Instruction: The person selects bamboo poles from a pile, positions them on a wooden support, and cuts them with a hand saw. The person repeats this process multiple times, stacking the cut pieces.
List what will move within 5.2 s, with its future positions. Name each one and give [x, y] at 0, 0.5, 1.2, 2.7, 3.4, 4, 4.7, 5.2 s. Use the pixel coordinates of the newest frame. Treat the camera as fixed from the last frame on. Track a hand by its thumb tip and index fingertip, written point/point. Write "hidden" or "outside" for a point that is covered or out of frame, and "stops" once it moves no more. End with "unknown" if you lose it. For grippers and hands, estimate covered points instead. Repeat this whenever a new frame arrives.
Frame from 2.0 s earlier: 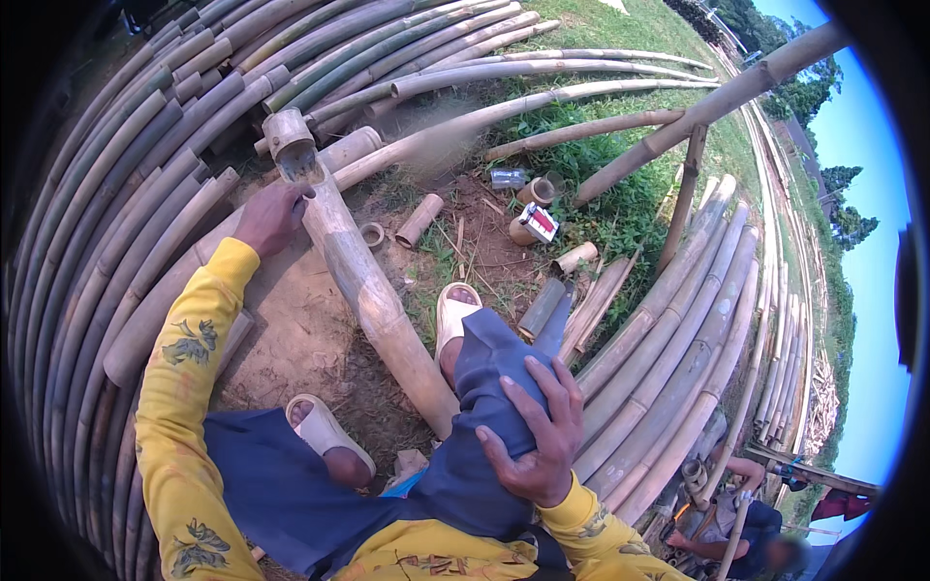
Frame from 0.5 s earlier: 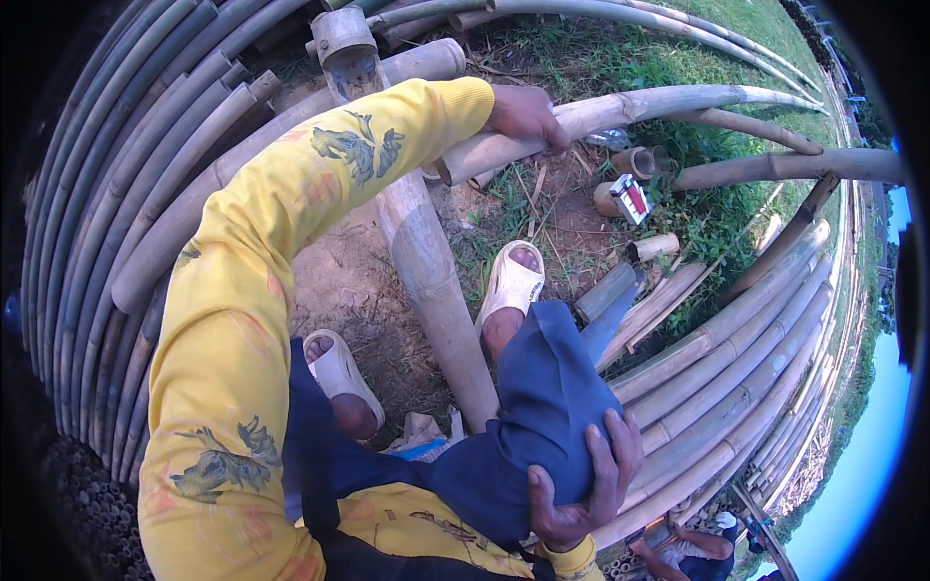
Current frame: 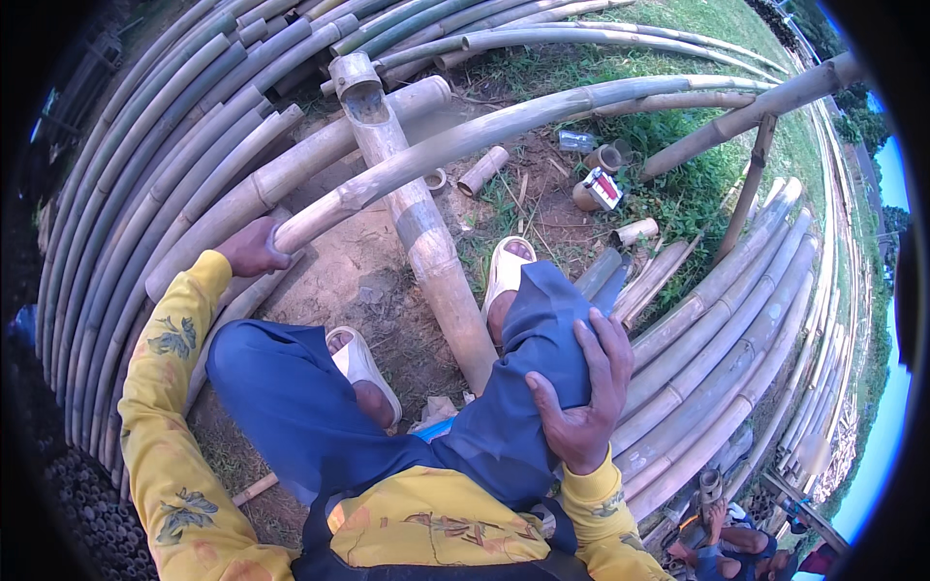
long green bamboo pole: [494, 128] [468, 135] [438, 140] [303, 214] [373, 178] [281, 234] [235, 274] [244, 268]
thin tan split bamboo stick: [254, 489] [254, 489] [254, 489] [254, 489] [254, 489] [254, 489] [265, 490] [179, 487]
left hand: [286, 265]/[289, 245] [161, 358]/[155, 334] [290, 226]/[268, 193] [234, 292]/[209, 263] [359, 195]/[356, 182] [227, 298]/[214, 268] [323, 432]/[332, 440] [205, 408]/[209, 411]
right hand: [534, 375]/[580, 325] [543, 363]/[593, 317] [542, 350]/[592, 308] [582, 344]/[622, 303] [579, 345]/[619, 300] [556, 324]/[602, 259] [441, 328]/[404, 270] [332, 315]/[274, 287]

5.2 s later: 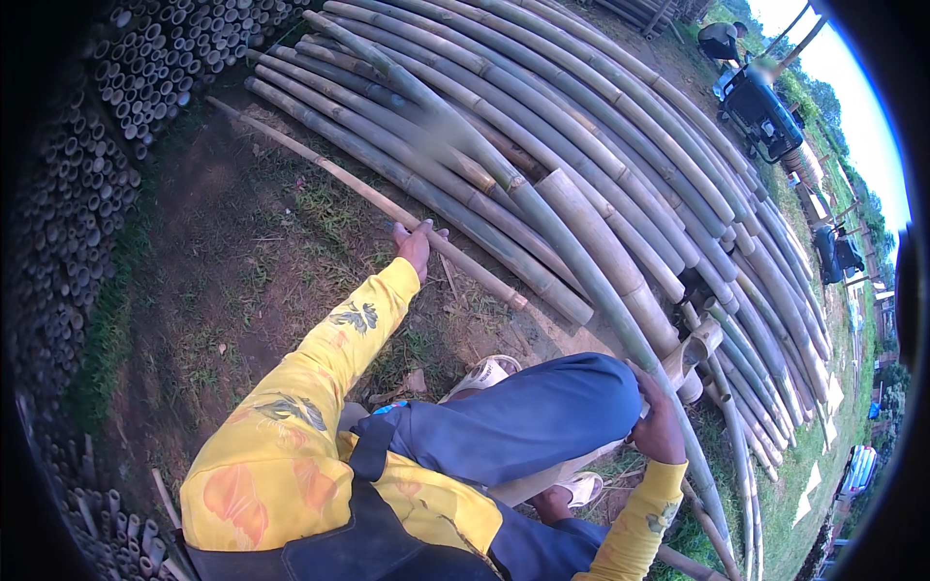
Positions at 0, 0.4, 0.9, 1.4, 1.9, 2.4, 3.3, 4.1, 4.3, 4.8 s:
long green bamboo pole: [618, 314] [615, 310] [631, 336] [653, 366] [669, 403] [674, 407] [643, 372] [637, 356] [648, 364] [656, 396]
thin tan split bamboo stick: [381, 200] [436, 223] [410, 223] [473, 131] [494, 147] [498, 132] [552, 192] [598, 278] [590, 261] [575, 240]
hand saw: hidden hidden hidden hidden hidden hidden hidden [605, 559] [542, 555] [550, 563]
left hand: [428, 221]/[415, 220] [557, 289]/[556, 288] [482, 259]/[478, 260] [525, 183]/[520, 183] [527, 173]/[524, 176] [524, 152]/[527, 156] [571, 288]/[595, 263] [555, 254]/[582, 237] [550, 237]/[576, 220] [574, 284]/[588, 268]
right hand: [617, 412]/[630, 362] [650, 366]/[668, 319] [615, 383]/[614, 375] [617, 358]/[632, 332] [623, 346]/[637, 316] [630, 324]/[640, 293] [603, 308]/[612, 291] [590, 573]/[600, 571] [492, 551]/[503, 556] [480, 539]/[493, 544]

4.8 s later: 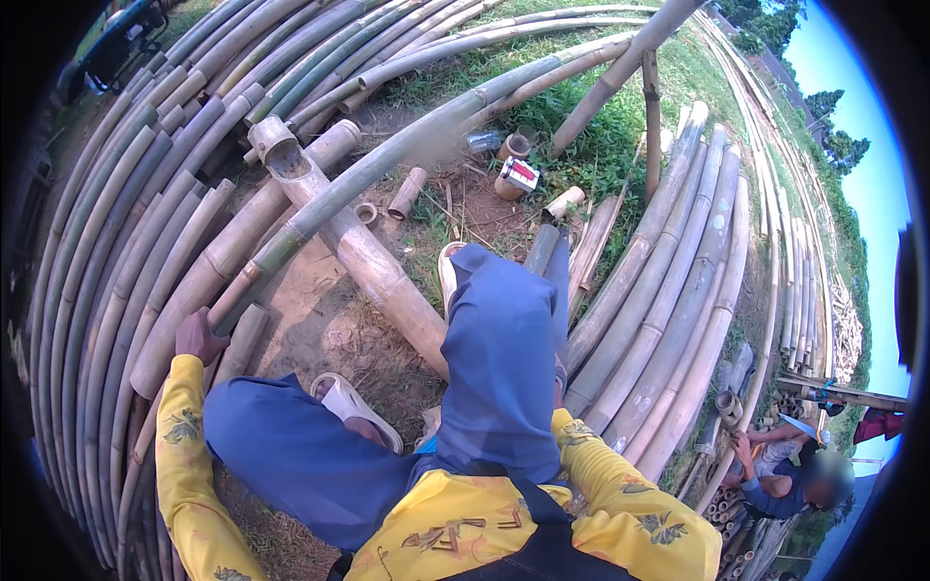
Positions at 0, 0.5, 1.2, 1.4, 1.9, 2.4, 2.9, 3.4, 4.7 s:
long green bamboo pole: [356, 177] [322, 201] [338, 192] [356, 172] [366, 167] [358, 174] [338, 193] [342, 190] [324, 205]
thin tan split bamboo stick: [167, 392] [151, 419] [160, 400] [171, 385] stops
hand saw: [559, 298] [679, 278] [354, 280] [338, 282] [330, 269] [317, 251] [322, 250] [320, 242] [400, 335]
left hand: [223, 336]/[207, 319] [229, 329]/[213, 316] [256, 307]/[240, 294] [259, 310]/[242, 294] [259, 304]/[241, 293] [262, 306]/[242, 291] [259, 304]/[243, 285] [257, 296]/[244, 278] [255, 310]/[239, 292]
right hand: [524, 385]/[530, 370] [663, 395]/[674, 388] [388, 337]/[395, 333] [378, 341]/[382, 327] [357, 330]/[358, 311] [348, 304]/[358, 299] [351, 304]/[361, 301] [353, 295]/[369, 301] [447, 406]/[443, 390]

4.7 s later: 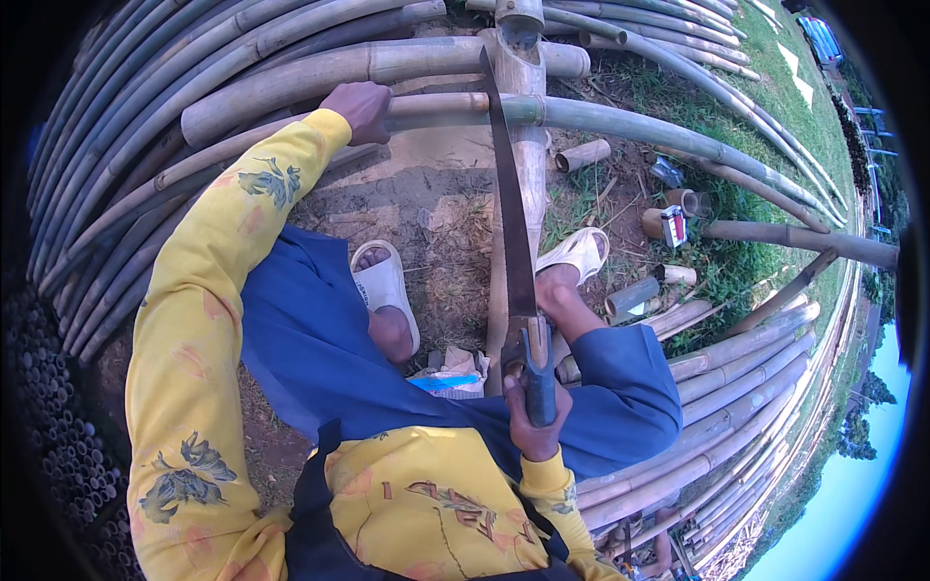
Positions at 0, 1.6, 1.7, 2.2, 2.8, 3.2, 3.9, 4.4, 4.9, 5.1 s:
long green bamboo pole: [552, 112] [531, 115] [531, 115] [584, 116] [587, 114] [573, 115] [567, 114] [560, 112] [553, 113] [553, 112]
thin tan split bamboo stick: [240, 145] [211, 198] [197, 236] [180, 328] stops
hand saw: [520, 283] [515, 143] [512, 138] [512, 140] [509, 151] [519, 226] [515, 142] [520, 140] [518, 151] [517, 219]
left hand: [380, 135]/[376, 106] [391, 169]/[384, 141] [386, 167]/[381, 143] [400, 126]/[393, 102] [396, 123]/[391, 102] [401, 131]/[394, 109] [403, 123]/[396, 103] [407, 120]/[401, 98] [409, 123]/[403, 100] [400, 110]/[394, 90]
right hand: [508, 377]/[516, 361] [500, 214]/[508, 223] [500, 210]/[507, 220] [499, 210]/[509, 221] [505, 222]/[513, 228] [513, 318]/[523, 304] [506, 229]/[515, 243] [508, 235]/[515, 242] [511, 237]/[519, 243] [505, 300]/[514, 285]

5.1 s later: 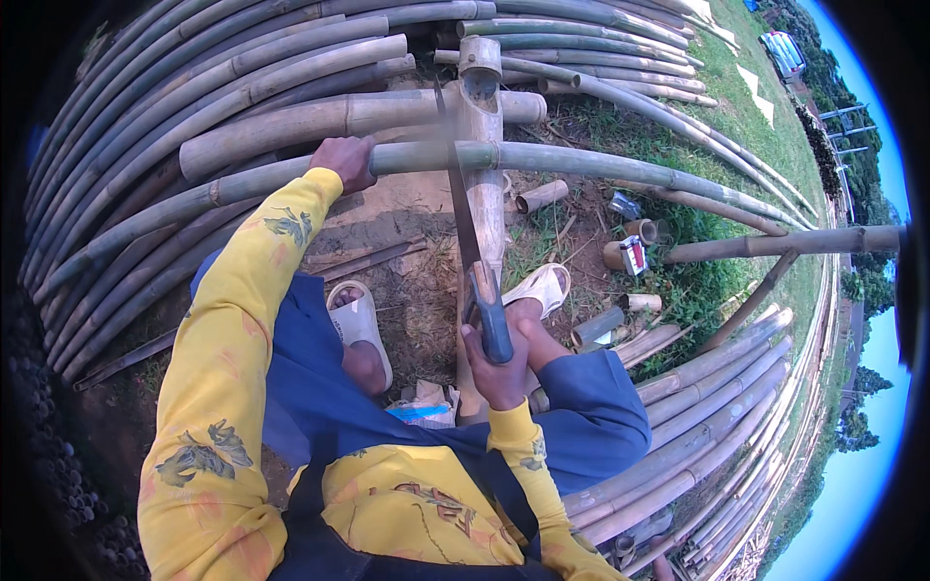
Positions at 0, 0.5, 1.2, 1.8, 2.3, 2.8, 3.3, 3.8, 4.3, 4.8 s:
long green bamboo pole: [501, 155] [515, 159] [497, 155] [494, 156] [493, 152] [498, 154] [494, 159] [507, 155] [519, 157] [540, 158]
hand saw: [471, 254] [467, 192] [466, 256] [477, 311] [466, 242] [465, 211] [470, 187] [466, 179] [460, 194] [466, 271]
left hand: [367, 159]/[363, 141] [379, 173]/[372, 154] [371, 177]/[365, 158] [371, 178]/[362, 160] [368, 174]/[360, 155] [371, 170]/[365, 151] [380, 176]/[372, 155] [371, 172]/[364, 153] [372, 176]/[365, 154] [364, 174]/[358, 152]
right hand: [464, 329]/[471, 315] [462, 263]/[470, 268] [463, 338]/[476, 318] [476, 379]/[483, 361] [472, 333]/[479, 328] [464, 290]/[472, 290] [462, 260]/[471, 271] [459, 259]/[467, 259] [462, 270]/[471, 266] [463, 345]/[471, 327]

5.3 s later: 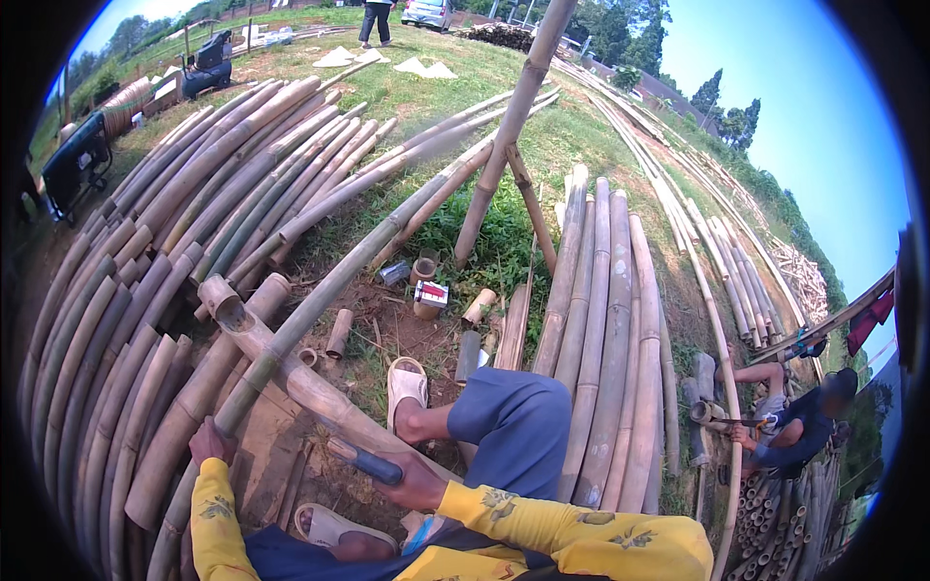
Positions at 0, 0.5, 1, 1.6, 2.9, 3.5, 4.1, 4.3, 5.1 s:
long green bamboo pole: [298, 322] [280, 337] [266, 358] [261, 366] [254, 372] [261, 347] [343, 272] stops
hand saw: [327, 439] [344, 440] [369, 451] [314, 422] [318, 431] [353, 451] [430, 386] [524, 319] hidden
short green bamboo section: hidden hidden hidden hidden hidden hidden [167, 543] [169, 558] [188, 580]
left hand: [230, 438]/[214, 426] [238, 436]/[220, 425] [237, 433]/[220, 423] [234, 433]/[220, 423] [239, 446]/[224, 433] [233, 438]/[215, 425] [218, 469]/[201, 452] [221, 485]/[206, 467] [235, 485]/[234, 483]
right hand: [374, 481]/[374, 471] [397, 482]/[396, 470] [431, 491]/[432, 483] [362, 461]/[360, 452] [365, 472]/[360, 460] [405, 486]/[399, 472] [516, 438]/[511, 420] [576, 400]/[580, 385] [495, 483]/[497, 467]

